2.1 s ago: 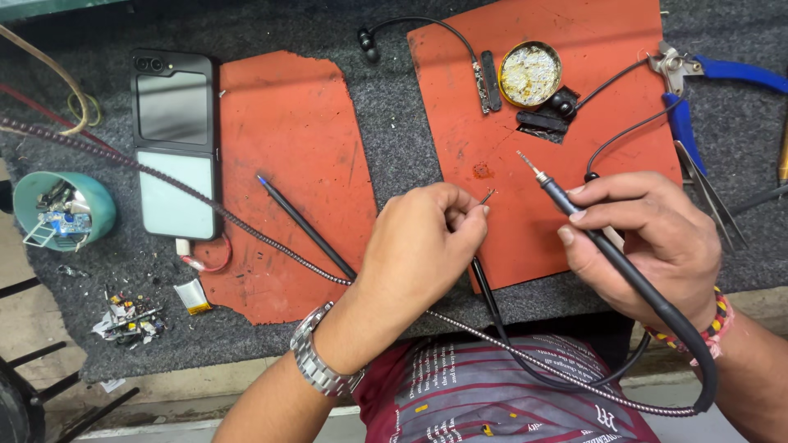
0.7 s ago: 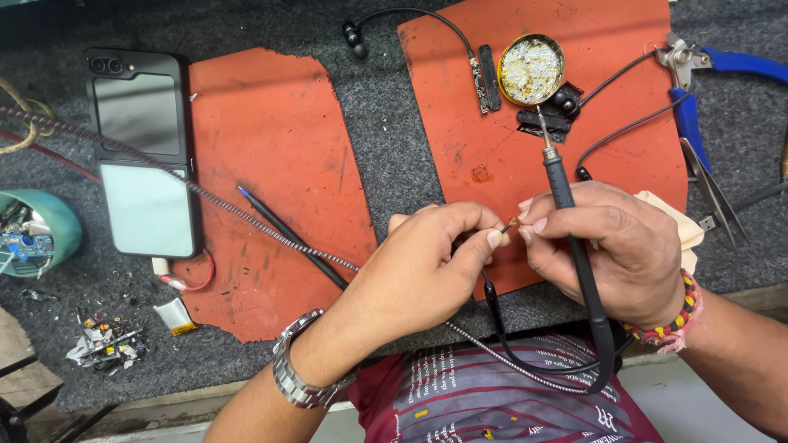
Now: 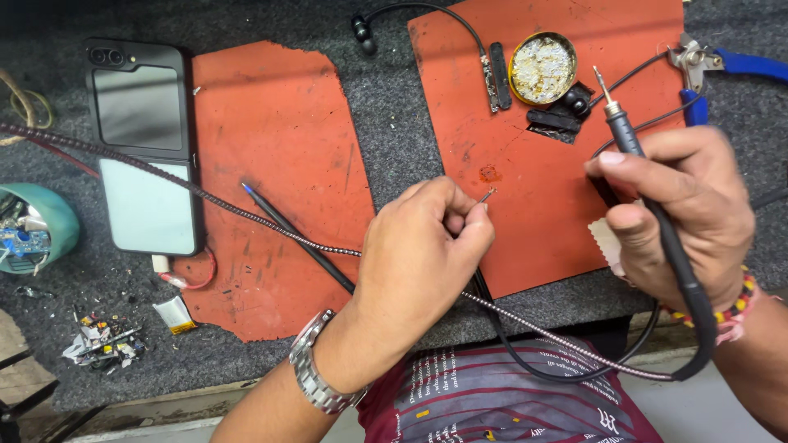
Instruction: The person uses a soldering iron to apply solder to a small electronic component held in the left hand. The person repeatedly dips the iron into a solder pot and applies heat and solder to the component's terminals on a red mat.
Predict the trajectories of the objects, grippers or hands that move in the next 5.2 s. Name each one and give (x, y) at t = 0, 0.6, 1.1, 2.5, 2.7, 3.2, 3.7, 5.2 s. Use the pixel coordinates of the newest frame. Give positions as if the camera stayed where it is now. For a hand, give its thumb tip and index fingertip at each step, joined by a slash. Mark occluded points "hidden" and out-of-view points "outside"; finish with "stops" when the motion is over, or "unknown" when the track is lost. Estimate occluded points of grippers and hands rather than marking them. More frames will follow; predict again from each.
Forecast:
black soldering iron: (653, 203) (664, 194) (648, 167) (601, 148) (597, 145) (593, 155) (589, 159) (564, 259)
left hand: (481, 210)/(462, 218) (480, 200)/(459, 215) (481, 196)/(461, 210) (484, 194)/(462, 209) (483, 195)/(461, 210) (482, 198)/(459, 212) (479, 197)/(457, 212) (481, 191)/(455, 206)
right hand: (599, 213)/(608, 165) (628, 185)/(634, 143) (611, 162)/(635, 142) (564, 139)/(590, 111) (563, 135)/(587, 109) (558, 143)/(579, 117) (559, 147)/(579, 126) (540, 248)/(545, 237)

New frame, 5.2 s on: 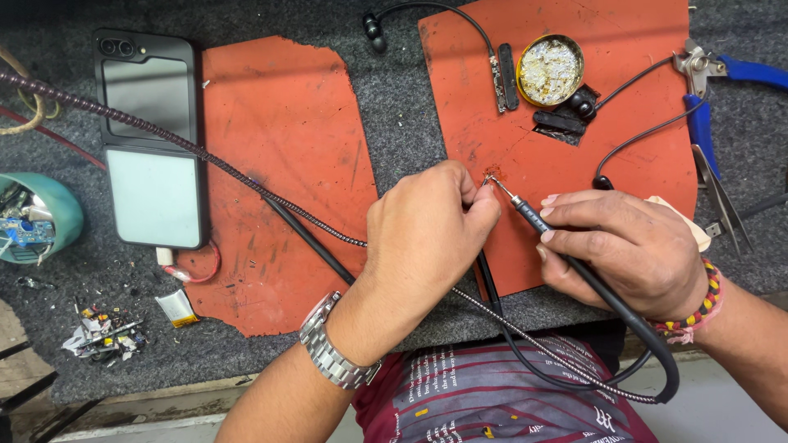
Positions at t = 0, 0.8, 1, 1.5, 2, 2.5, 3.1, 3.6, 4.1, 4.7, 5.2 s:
black soldering iron: (573, 258) (570, 257) (570, 258) (572, 258) (575, 255) (576, 253) (579, 249) (573, 249) (577, 249) (609, 206) (620, 148)
right hand: (548, 247)/(555, 237) (542, 245)/(544, 233) (541, 242)/(542, 230) (542, 239)/(546, 229) (545, 237)/(547, 229) (546, 233)/(550, 227) (548, 237)/(554, 225) (542, 238)/(543, 227) (543, 235)/(546, 226) (580, 196)/(596, 176) (582, 129)/(602, 108)

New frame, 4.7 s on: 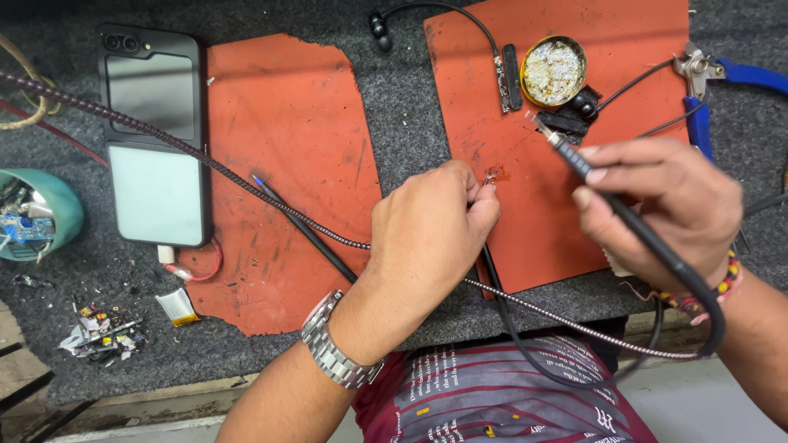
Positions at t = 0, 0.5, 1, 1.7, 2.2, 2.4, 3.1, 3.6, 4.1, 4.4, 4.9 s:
black soldering iron: (616, 206) (628, 148) (610, 150) (599, 223) (597, 221) (598, 224) (598, 224) (596, 220) (604, 212) (634, 166) (638, 150)
right hand: (586, 195)/(603, 175) (590, 128)/(611, 108) (576, 130)/(598, 115) (565, 216)/(572, 199) (561, 219)/(565, 207) (562, 221)/(568, 210) (561, 221)/(571, 212) (560, 218)/(566, 207) (571, 208)/(585, 199) (602, 157)/(621, 143) (604, 130)/(624, 119)

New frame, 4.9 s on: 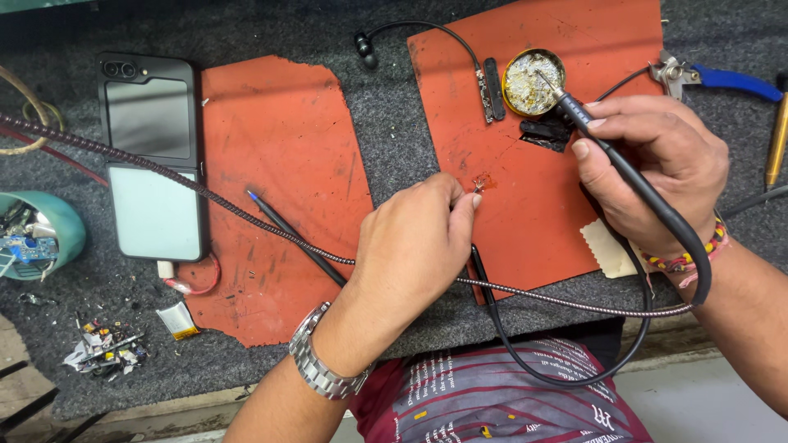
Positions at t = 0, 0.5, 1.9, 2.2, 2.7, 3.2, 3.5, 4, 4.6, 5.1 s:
black soldering iron: (616, 160) (610, 149) (584, 242) (579, 242) (579, 244) (578, 242) (574, 242) (587, 227) (617, 159) (611, 161)
right hand: (583, 141)/(600, 131) (575, 138)/(596, 128) (557, 241)/(569, 225) (553, 242)/(563, 226) (552, 244)/(562, 228) (552, 243)/(560, 225) (550, 242)/(556, 223) (562, 223)/(575, 207) (589, 145)/(606, 133) (581, 145)/(599, 140)

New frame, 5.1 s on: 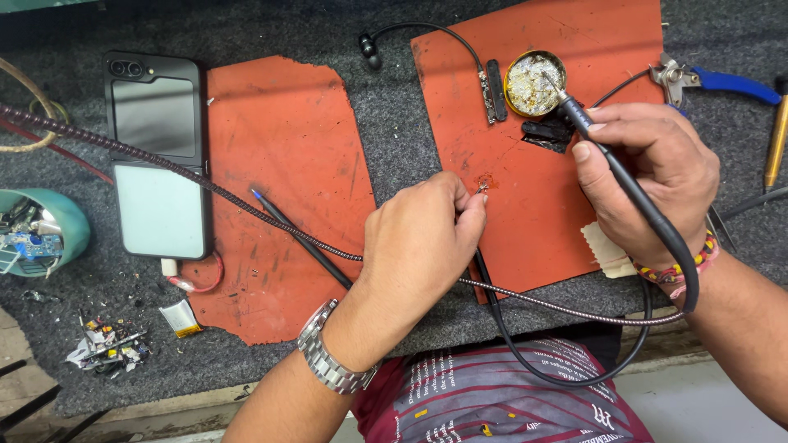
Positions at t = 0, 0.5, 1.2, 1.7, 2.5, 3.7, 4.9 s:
black soldering iron: (612, 160) (615, 154) (613, 160) (587, 174) (580, 188) (577, 243) (570, 240)
right hand: (583, 144)/(600, 139) (590, 138)/(606, 128) (582, 139)/(602, 131) (561, 154)/(585, 138) (564, 181)/(579, 168) (555, 240)/(559, 225) (551, 238)/(552, 223)

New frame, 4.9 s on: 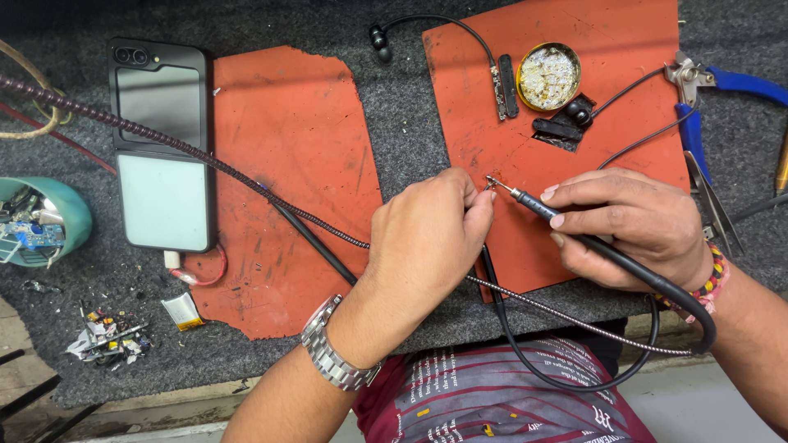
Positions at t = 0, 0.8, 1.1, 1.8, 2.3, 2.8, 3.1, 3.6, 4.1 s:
black soldering iron: (581, 239) (615, 185) (612, 188) (649, 159) (636, 161) (625, 164) stops
black neckband earphones: (496, 294) (505, 311) (506, 305) (510, 292) stops
left hand: (491, 197)/(465, 209) (492, 197)/(471, 201) (497, 194)/(481, 184) (501, 193)/(478, 206) stops
right hand: (561, 236)/(564, 221) (615, 201)/(616, 184) (610, 206)/(615, 187) (614, 149)/(632, 126) (600, 144)/(622, 128) (595, 149)/(609, 133) (596, 149)/(607, 133) (591, 149)/(604, 136) (591, 141)/(607, 127)

